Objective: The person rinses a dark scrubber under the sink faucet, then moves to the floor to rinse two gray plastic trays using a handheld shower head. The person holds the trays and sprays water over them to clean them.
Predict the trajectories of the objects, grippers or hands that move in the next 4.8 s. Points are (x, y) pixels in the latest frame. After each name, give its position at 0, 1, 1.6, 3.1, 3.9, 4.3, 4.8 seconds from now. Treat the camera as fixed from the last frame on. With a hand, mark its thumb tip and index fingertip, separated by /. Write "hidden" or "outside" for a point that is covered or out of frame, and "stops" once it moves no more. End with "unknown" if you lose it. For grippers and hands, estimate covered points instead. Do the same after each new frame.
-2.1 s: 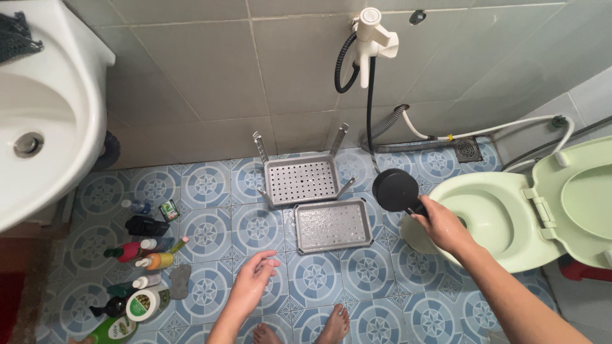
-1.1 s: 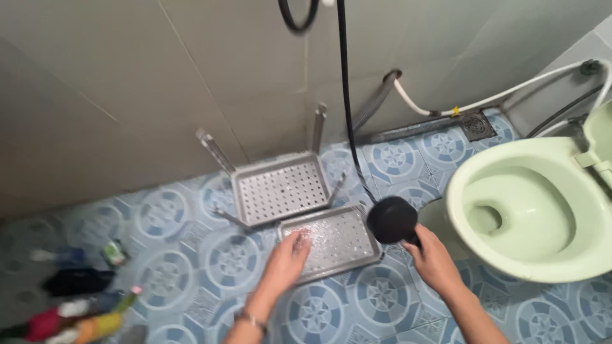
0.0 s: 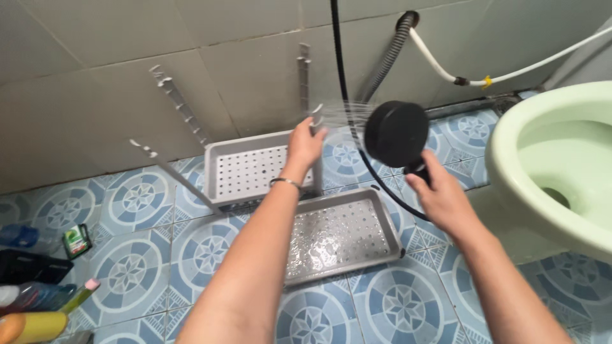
black handheld shower head: (397, 135) (365, 132) (385, 137) (369, 138) (368, 139) (364, 149) (382, 128)
gray perforated tray without legs: (337, 236) (337, 236) (335, 232) (375, 245) stops
left hand: (327, 130)/(313, 117) (256, 181)/(254, 174) (283, 260)/(276, 254) (315, 121)/(305, 108) (300, 111)/(298, 103) (304, 127)/(300, 116) (290, 145)/(312, 106)
right hand: (408, 178)/(415, 156) (381, 169)/(386, 151) (398, 175)/(403, 156) (380, 178)/(385, 159) (379, 181)/(380, 161) (378, 187)/(382, 169) (386, 174)/(392, 156)

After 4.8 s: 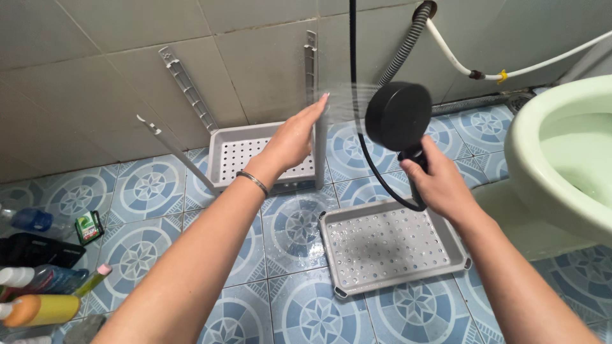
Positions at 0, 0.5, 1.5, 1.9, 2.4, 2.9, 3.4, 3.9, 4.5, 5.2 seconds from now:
black handheld shower head: (399, 117) (380, 136) (388, 118) (364, 147) (359, 154) (362, 153) (392, 136) (361, 149) (326, 167) (351, 152)
gray perforated tray with four legs: (258, 156) (258, 156) (258, 156) (249, 150) (258, 152) (271, 156) (270, 161) (265, 163) (256, 165) (261, 161)
left hand: (303, 134)/(327, 94) (311, 131)/(321, 89) (202, 147)/(209, 142) (182, 140)/(156, 117) (214, 148)/(201, 137) (246, 160)/(230, 152) (240, 174)/(231, 148) (240, 171)/(231, 144) (234, 160)/(217, 130) (234, 162)/(225, 137)
right hand: (402, 163)/(408, 145) (397, 174)/(401, 158) (399, 160)/(405, 143) (385, 179)/(386, 162) (378, 185)/(377, 166) (383, 184)/(386, 170) (406, 171)/(414, 155) (381, 181)/(385, 166) (349, 196)/(352, 184) (371, 184)/(373, 168)

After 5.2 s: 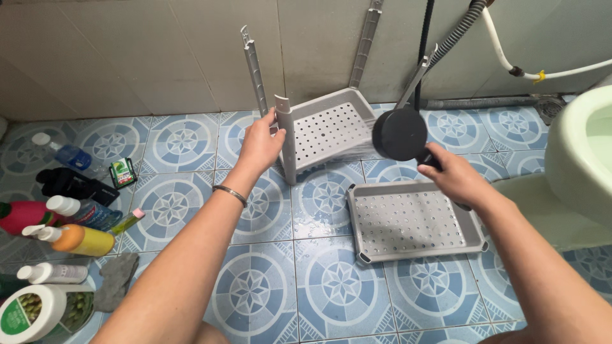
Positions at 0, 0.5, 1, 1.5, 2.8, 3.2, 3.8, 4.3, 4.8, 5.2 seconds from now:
black handheld shower head: (401, 135) (446, 120) (433, 133) (373, 157) (353, 121) (344, 136) (366, 122) (415, 115) (414, 124) (402, 115)
gray perforated tray with four legs: (326, 129) (328, 130) (329, 132) (327, 133) (321, 140) (317, 139) (326, 131) (348, 127) (354, 131) (353, 126)
left hand: (283, 131)/(276, 106) (283, 130)/(276, 108) (281, 131)/(275, 111) (282, 133)/(277, 113) (309, 142)/(285, 123) (292, 135)/(286, 107) (303, 144)/(286, 122) (336, 153)/(316, 124) (340, 132)/(328, 103) (345, 139)/(328, 109)
right hand: (418, 168)/(421, 154) (457, 159)/(465, 142) (449, 168)/(455, 150) (395, 186)/(396, 171) (371, 162)/(381, 139) (365, 169)/(371, 147) (386, 161)/(391, 141) (432, 158)/(439, 139) (431, 165)/(439, 150) (418, 161)/(425, 139)

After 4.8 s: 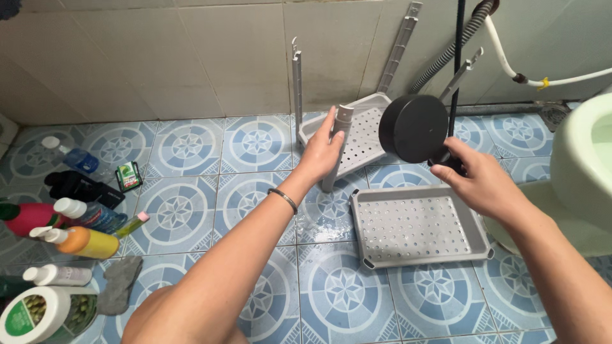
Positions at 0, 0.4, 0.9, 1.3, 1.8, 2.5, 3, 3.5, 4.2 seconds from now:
black handheld shower head: (415, 129) (403, 120) (373, 166) (373, 156) (359, 171) (363, 162) (363, 160) (353, 188) (368, 174)
gray perforated tray with four legs: (356, 136) (355, 131) (360, 128) (361, 122) (363, 131) (365, 126) (367, 126) (362, 137) (360, 133)
left hand: (342, 136)/(330, 108) (347, 143)/(330, 113) (331, 144)/(336, 119) (328, 144)/(340, 119) (326, 146)/(337, 120) (329, 143)/(338, 122) stops
right hand: (432, 170)/(440, 155) (419, 166)/(426, 144) (404, 194)/(402, 165) (403, 188)/(404, 159) (393, 194)/(392, 168) (396, 191)/(396, 163) (396, 189)/(396, 161) (385, 210)/(382, 188) (398, 198)/(399, 175)

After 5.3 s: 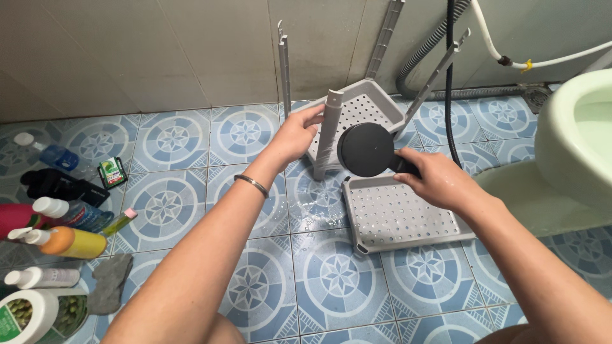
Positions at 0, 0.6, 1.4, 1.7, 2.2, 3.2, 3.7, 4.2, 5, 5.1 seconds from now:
black handheld shower head: (366, 150) (386, 120) (391, 104) (386, 107) (386, 111) (367, 138) (368, 152) (411, 127) (472, 96) (466, 97)
left hand: (315, 128)/(324, 105) (318, 128)/(325, 103) (326, 137)/(318, 103) (328, 134)/(319, 92) (324, 133)/(321, 91) (324, 133)/(321, 101) (325, 136)/(323, 101) (323, 136)/(320, 102) stops
right hand: (397, 178)/(398, 156) (412, 157)/(416, 132) (412, 146)/(421, 121) (406, 147)/(416, 120) (406, 150)/(416, 123) (394, 169)/(398, 142) (396, 179)/(397, 158) (435, 160)/(439, 138) (482, 139)/(497, 116) (476, 139)/(491, 115)

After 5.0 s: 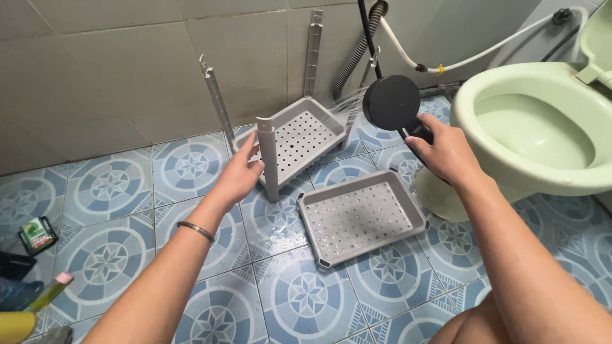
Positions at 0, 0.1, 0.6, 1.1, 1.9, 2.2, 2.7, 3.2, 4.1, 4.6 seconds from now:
black handheld shower head: (392, 103) (388, 105) (346, 136) (311, 157) (316, 143) (311, 168) (314, 177) (309, 176) (324, 164) (350, 139)
gray perforated tray with four legs: (292, 142) (290, 142) (289, 142) (283, 134) (280, 148) (283, 141) (289, 144) (285, 136) (279, 125) (262, 151)
left hand: (262, 164)/(252, 130) (261, 164)/(253, 130) (266, 165)/(256, 131) (271, 169)/(256, 132) (271, 167)/(259, 135) (267, 166)/(261, 137) (271, 163)/(263, 139) (218, 132)/(211, 118) (206, 123)/(208, 106) (177, 164)/(172, 146)
right hand: (408, 142)/(417, 118) (404, 142)/(412, 118) (374, 166)/(375, 144) (342, 180)/(342, 155) (344, 172)/(346, 148) (341, 191)/(341, 168) (345, 197)/(344, 175) (339, 196)/(339, 171) (351, 181)/(352, 157) (380, 154)/(380, 132)

